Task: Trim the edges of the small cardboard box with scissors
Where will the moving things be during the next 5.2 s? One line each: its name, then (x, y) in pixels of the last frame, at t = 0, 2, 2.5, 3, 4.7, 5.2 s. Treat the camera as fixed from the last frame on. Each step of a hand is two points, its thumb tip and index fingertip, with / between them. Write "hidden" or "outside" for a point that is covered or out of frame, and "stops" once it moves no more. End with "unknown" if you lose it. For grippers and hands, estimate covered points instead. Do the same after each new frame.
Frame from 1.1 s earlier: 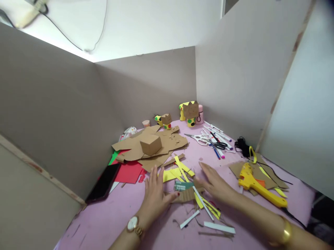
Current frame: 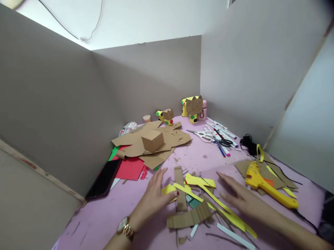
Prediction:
bunch of yellow paper and cardboard scraps: (193, 200) (177, 187) (176, 195) (166, 194) outside hidden
thin brown cardboard strip: hidden hidden hidden hidden (138, 246) (143, 240)
white paper strip: (236, 237) (184, 217) (187, 231) hidden (150, 246) hidden
left hand: (176, 197)/(170, 173) (174, 191)/(177, 181) (179, 206)/(177, 180) (171, 181)/(169, 176) outside outside

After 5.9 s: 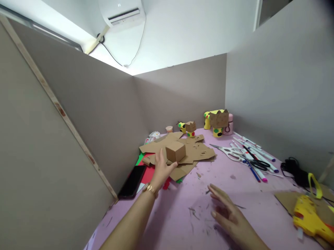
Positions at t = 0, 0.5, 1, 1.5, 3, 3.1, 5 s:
small cardboard box: (175, 152) (170, 152) (158, 168) (154, 175) (182, 194) (189, 201) (221, 231)
left hand: (175, 163)/(164, 149) (167, 155)/(155, 147) (155, 170)/(142, 160) (150, 177)/(139, 167) (183, 203)/(164, 174) (187, 210)/(168, 177) outside/(190, 195)
right hand: (212, 207)/(208, 194) (231, 188)/(226, 180) outside/(189, 239) (202, 247)/(195, 231) (222, 211)/(216, 185) (223, 215)/(215, 185) (234, 245)/(221, 194)

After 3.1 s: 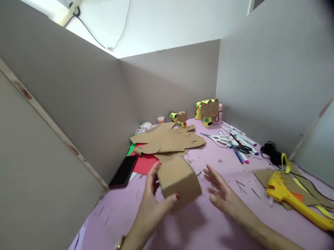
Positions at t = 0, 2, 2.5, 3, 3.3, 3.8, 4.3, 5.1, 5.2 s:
small cardboard box: (179, 183) (208, 206) (208, 153) (208, 158) (208, 159) (209, 154) (207, 158) (202, 158) (203, 158)
left hand: (178, 191)/(159, 163) (201, 228)/(180, 179) (191, 186)/(177, 166) (209, 163)/(201, 146) (209, 165)/(201, 147) (220, 166)/(217, 150) (198, 152)/(185, 143) (204, 165)/(186, 149) (205, 168)/(186, 149)
right hand: (210, 193)/(204, 168) (218, 216)/(209, 176) (208, 157)/(211, 140) (211, 154)/(211, 148) (212, 154)/(211, 148) (229, 150)/(226, 142) (215, 152)/(214, 146) (209, 170)/(210, 155) (209, 171)/(215, 150)

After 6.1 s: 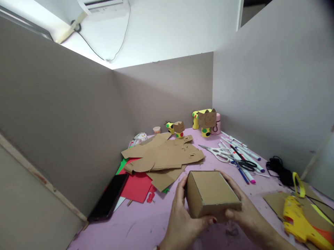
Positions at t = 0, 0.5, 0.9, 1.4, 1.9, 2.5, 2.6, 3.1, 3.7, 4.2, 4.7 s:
small cardboard box: (212, 195) (207, 194) (212, 201) (211, 204) (209, 206) (204, 212) (204, 212) (203, 210) (184, 212) (183, 213) (181, 214)
black-handled scissors: (245, 163) (245, 163) (245, 163) (245, 163) (245, 163) (245, 163) (245, 163) (241, 157) (230, 193) (218, 212) (220, 214)
left hand: (216, 221)/(187, 175) (211, 218)/(180, 173) (211, 230)/(195, 182) (216, 231)/(190, 177) (214, 229)/(197, 181) (202, 221)/(192, 179) (202, 219)/(193, 179) (200, 218)/(192, 178) (178, 218)/(176, 180) (170, 233)/(171, 187) (168, 233)/(171, 188)
right hand: (230, 209)/(218, 171) (234, 198)/(214, 171) (228, 222)/(212, 173) (225, 218)/(212, 181) (232, 179)/(218, 167) (246, 167)/(245, 163) (243, 165)/(243, 160) (238, 160)/(238, 157) (223, 199)/(216, 183) (221, 228)/(207, 206) (224, 227)/(210, 218)

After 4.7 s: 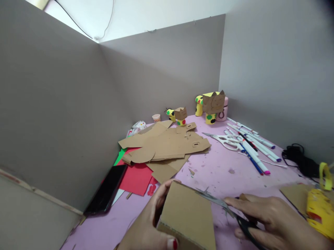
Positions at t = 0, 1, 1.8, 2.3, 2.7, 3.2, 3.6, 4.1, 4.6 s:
small cardboard box: (187, 217) (186, 219) (191, 218) (192, 218) (196, 221) (199, 224) (203, 225) (207, 226) (192, 198)
black-handled scissors: (235, 215) (238, 218) (238, 217) (240, 218) (239, 218) (238, 220) (236, 220) (237, 220) (238, 202)
left hand: (172, 246)/(173, 182) outside/(172, 184) outside/(183, 182) outside/(185, 186) outside/(186, 184) outside/(190, 194) outside/(196, 202) outside/(196, 199) (198, 215)/(195, 191)
right hand: (237, 228)/(220, 216) (241, 233)/(223, 221) (242, 237)/(221, 214) (244, 233)/(225, 220) (244, 233)/(225, 220) (246, 235)/(231, 232) (250, 237)/(220, 215) (248, 235)/(229, 233) (217, 203)/(215, 185)

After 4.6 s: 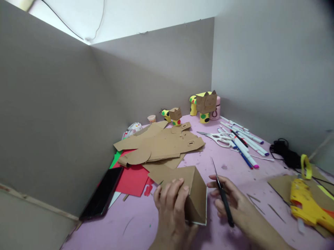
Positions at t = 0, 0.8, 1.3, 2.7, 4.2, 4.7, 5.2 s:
small cardboard box: (187, 195) (209, 229) (192, 201) (189, 196) (193, 197) (195, 198) (197, 199)
black-handled scissors: (222, 194) (239, 222) (245, 208) (234, 226) (231, 222) (233, 225) (232, 225)
left hand: (193, 211)/(188, 189) outside/(202, 197) (197, 239)/(174, 174) (194, 226)/(171, 173) (201, 226)/(174, 175) (202, 231)/(176, 174) (206, 235)/(178, 175)
right hand: (210, 199)/(209, 182) outside/(215, 205) (234, 218)/(219, 190) (238, 228)/(224, 223) (237, 223)/(222, 214) (238, 223)/(225, 219) (238, 221)/(226, 221)

